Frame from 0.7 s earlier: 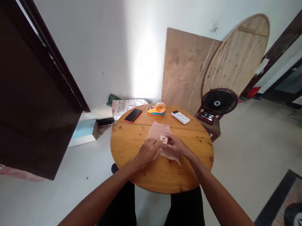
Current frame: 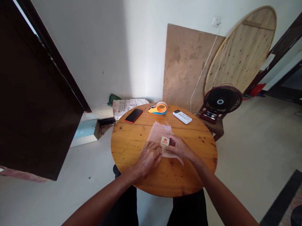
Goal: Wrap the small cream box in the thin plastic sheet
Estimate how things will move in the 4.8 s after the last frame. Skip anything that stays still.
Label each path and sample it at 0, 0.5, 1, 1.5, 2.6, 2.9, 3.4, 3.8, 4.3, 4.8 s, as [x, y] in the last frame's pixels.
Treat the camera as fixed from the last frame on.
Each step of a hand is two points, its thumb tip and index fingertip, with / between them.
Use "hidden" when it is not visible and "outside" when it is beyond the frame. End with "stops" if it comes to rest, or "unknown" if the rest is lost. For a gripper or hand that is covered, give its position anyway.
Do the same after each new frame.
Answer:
left hand: [159, 155]/[161, 156] [164, 141]/[164, 141] stops
right hand: [167, 148]/[165, 138] [172, 145]/[167, 140] [171, 141]/[172, 143] [174, 144]/[176, 147] [167, 150]/[164, 146] [167, 149]/[162, 145] [167, 149]/[161, 146] [167, 149]/[160, 146] [167, 150]/[163, 144] [168, 150]/[165, 137]

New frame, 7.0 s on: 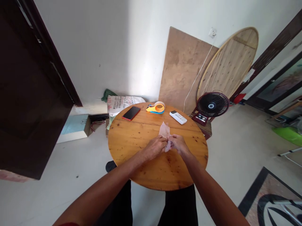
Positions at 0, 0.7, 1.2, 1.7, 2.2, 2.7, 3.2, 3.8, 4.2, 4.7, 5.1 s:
left hand: [165, 148]/[168, 149] [163, 145]/[163, 142] [167, 144]/[164, 142] [162, 145]/[164, 145] stops

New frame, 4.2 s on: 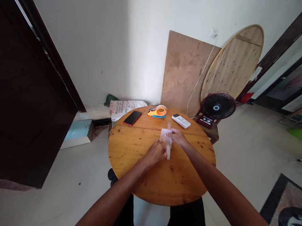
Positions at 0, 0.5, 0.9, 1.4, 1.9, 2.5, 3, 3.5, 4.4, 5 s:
thin translucent plastic sheet: [167, 139] [168, 140] [168, 141] [166, 145] [167, 151] [164, 152] [164, 152] stops
left hand: [164, 153]/[166, 153] [165, 152]/[166, 152] [166, 153]/[167, 153] [164, 153]/[166, 152] [164, 152]/[167, 152] [162, 152]/[165, 153] [162, 153]/[162, 143] [161, 153]/[163, 151] [158, 155]/[162, 153] [158, 157]/[163, 148]
right hand: [167, 134]/[169, 135] [168, 136]/[170, 138] [168, 137]/[170, 139] [168, 143]/[171, 145] [168, 150]/[165, 149] [168, 154]/[165, 154] [168, 156]/[164, 153] [168, 158]/[164, 154] stops

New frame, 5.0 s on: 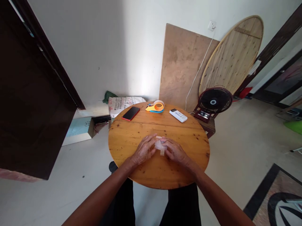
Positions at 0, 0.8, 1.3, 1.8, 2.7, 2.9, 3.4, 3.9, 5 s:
left hand: [155, 148]/[160, 140] [157, 149]/[162, 143] [159, 146]/[161, 144] [162, 150]/[162, 143] [164, 148]/[164, 144] [164, 148]/[164, 143] [163, 145]/[163, 144] [162, 144]/[163, 145] [161, 142]/[160, 146]
right hand: [166, 149]/[160, 145] [166, 152]/[161, 146] [166, 149]/[162, 145] [164, 143]/[161, 146] [164, 141]/[161, 141] [164, 140]/[161, 139] [163, 142]/[160, 145] stops

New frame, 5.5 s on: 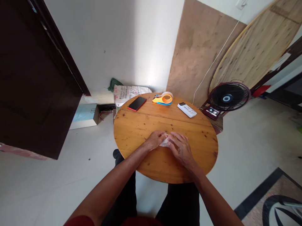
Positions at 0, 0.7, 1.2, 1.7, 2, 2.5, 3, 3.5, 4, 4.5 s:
left hand: [168, 136]/[167, 140] [165, 135]/[167, 132] [165, 136]/[169, 134] [165, 136]/[169, 134] [165, 136]/[168, 134] [164, 136]/[168, 135] [165, 136]/[168, 135] [165, 137]/[165, 138] stops
right hand: [170, 142]/[168, 136] [169, 141]/[167, 136] [170, 141]/[170, 131] [171, 142]/[170, 132] [170, 142]/[168, 136] [170, 142]/[168, 135] [170, 142]/[168, 135] [170, 142]/[169, 135] [176, 134]/[173, 130] [170, 130]/[169, 131]

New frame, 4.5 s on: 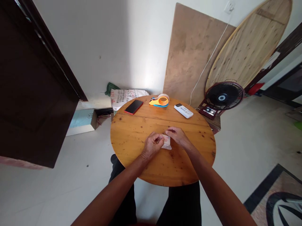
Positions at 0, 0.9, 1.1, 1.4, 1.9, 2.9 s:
left hand: [163, 139]/[162, 141] [163, 139]/[164, 141] [163, 139]/[165, 140] [162, 139]/[164, 139] [160, 136]/[161, 137] [168, 147]/[164, 134]
right hand: [167, 131]/[166, 133] [166, 143]/[165, 138] [167, 145]/[165, 138] [170, 145]/[167, 140] [171, 145]/[172, 137] [166, 130]/[166, 132]

